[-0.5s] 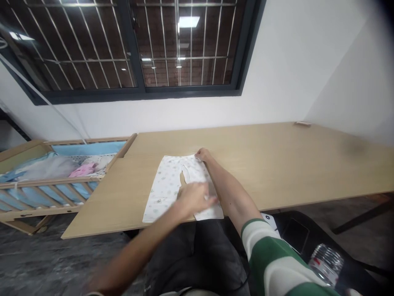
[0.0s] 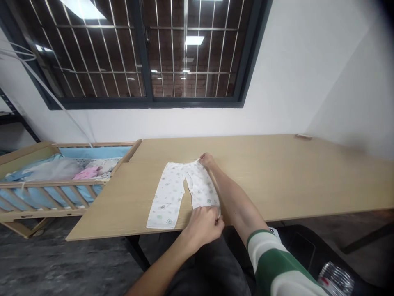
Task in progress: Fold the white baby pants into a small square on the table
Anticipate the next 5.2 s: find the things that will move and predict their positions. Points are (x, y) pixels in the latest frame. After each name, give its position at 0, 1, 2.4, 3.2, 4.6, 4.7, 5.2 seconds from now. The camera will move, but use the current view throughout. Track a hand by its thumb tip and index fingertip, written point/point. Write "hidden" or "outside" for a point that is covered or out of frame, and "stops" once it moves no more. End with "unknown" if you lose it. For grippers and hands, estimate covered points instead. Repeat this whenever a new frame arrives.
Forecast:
white patterned baby pants: (182, 189) (167, 196) (167, 195) (168, 194) (177, 190) stops
left hand: (218, 217)/(215, 222) (147, 221)/(144, 232) (174, 238)/(172, 217) (153, 232)/(159, 224) (167, 170)/(167, 172) (168, 170)/(167, 172) (191, 216)/(181, 203)
right hand: (201, 161)/(200, 158) (167, 161)/(167, 158) (167, 172)/(166, 165) (166, 235)/(164, 226) (182, 170)/(179, 170) (182, 171)/(178, 171) (162, 198)/(154, 189)

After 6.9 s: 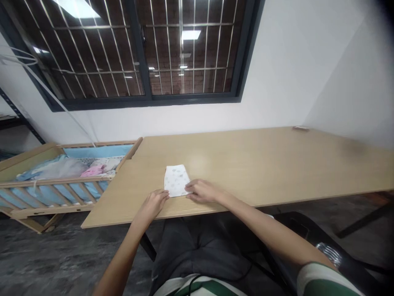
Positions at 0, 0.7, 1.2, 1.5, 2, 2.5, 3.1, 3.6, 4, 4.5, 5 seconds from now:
white patterned baby pants: (177, 181) (180, 189) (181, 180) (182, 180) (180, 180) (180, 180) (179, 172) (182, 183) stops
left hand: (167, 195)/(170, 194) (169, 206)/(172, 204) (166, 175)/(168, 173) (169, 174)/(168, 172) (184, 184)/(176, 173) (180, 190)/(174, 175) (170, 177)/(171, 174) (178, 188)/(173, 184) (191, 200)/(184, 192) (192, 203)/(185, 190) (187, 200)/(183, 189)

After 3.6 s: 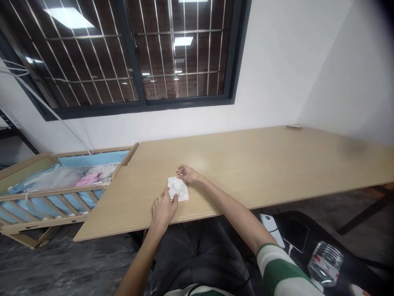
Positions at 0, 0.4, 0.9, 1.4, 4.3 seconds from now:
white patterned baby pants: (178, 188) (176, 187) (176, 187) (176, 187) (148, 226)
left hand: (175, 193)/(169, 189) (188, 205)/(180, 197) (188, 208)/(182, 195) (184, 205)/(180, 194) unknown
right hand: (178, 176)/(177, 168) (169, 192)/(162, 186) (173, 190)/(166, 184) (178, 179)/(175, 170) (194, 188)/(180, 180)

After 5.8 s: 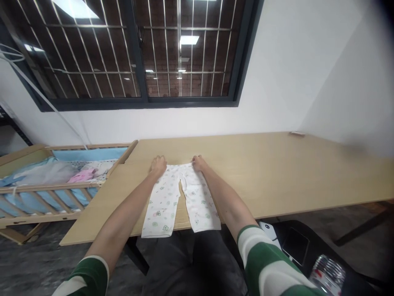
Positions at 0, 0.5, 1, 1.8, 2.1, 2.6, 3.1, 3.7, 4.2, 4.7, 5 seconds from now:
white patterned baby pants: (180, 193) (179, 194) (170, 193) (158, 202) (154, 200) (154, 200) (154, 200) (154, 200) (164, 197) (173, 219) (175, 208)
left hand: (170, 164)/(167, 161) (225, 234)/(215, 223) (193, 211)/(192, 219) (143, 228)/(141, 237) (162, 237)/(160, 220) (169, 242)/(165, 225) (170, 240)/(166, 219) (175, 232)/(172, 215) (145, 235)/(160, 225) (143, 258)/(162, 247) (154, 199)/(161, 193)

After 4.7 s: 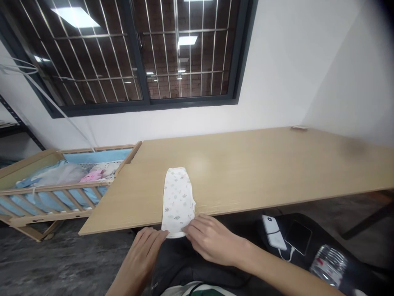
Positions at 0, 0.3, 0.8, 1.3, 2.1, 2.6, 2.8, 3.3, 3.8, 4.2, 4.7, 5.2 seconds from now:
white patterned baby pants: (178, 201) (179, 192) (180, 185) (178, 185) (178, 185) (178, 185) (178, 185) (180, 188) (179, 191) (179, 188) stops
left hand: (153, 242)/(169, 233) (161, 192)/(166, 186) (172, 170)/(171, 171) (189, 203)/(182, 192) (192, 212)/(185, 197) (185, 210)/(182, 198) (173, 205)/(176, 198) (169, 201)/(170, 203) (167, 197)/(166, 195) (165, 186)/(165, 181) (177, 186)/(173, 176) (181, 196)/(174, 184)
right hand: (191, 234)/(187, 236) (185, 185)/(181, 184) (183, 168)/(181, 168) (170, 184)/(165, 176) (171, 178)/(168, 171) (173, 170)/(172, 163) (178, 177)/(177, 174) (189, 210)/(184, 202) (193, 189)/(187, 188) (188, 177)/(187, 173) (181, 183)/(176, 176) (185, 188)/(182, 179)

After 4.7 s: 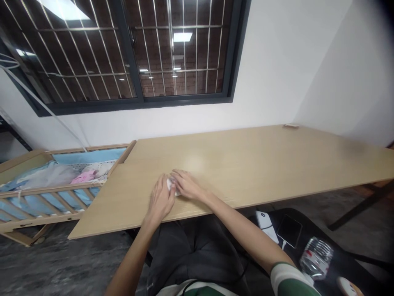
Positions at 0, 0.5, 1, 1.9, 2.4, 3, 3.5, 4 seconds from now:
left hand: (171, 186)/(167, 176) (175, 195)/(168, 183) (172, 198)/(169, 185) (171, 194)/(166, 190) (188, 209)/(179, 200) (190, 209)/(181, 197) (182, 203)/(176, 194) (168, 197)/(165, 201)
right hand: (175, 183)/(170, 175) (179, 187)/(176, 178) (183, 196)/(176, 180) (176, 177)/(176, 170) (165, 201)/(156, 192) (175, 193)/(167, 186) (177, 182)/(174, 172) (178, 182)/(176, 178)

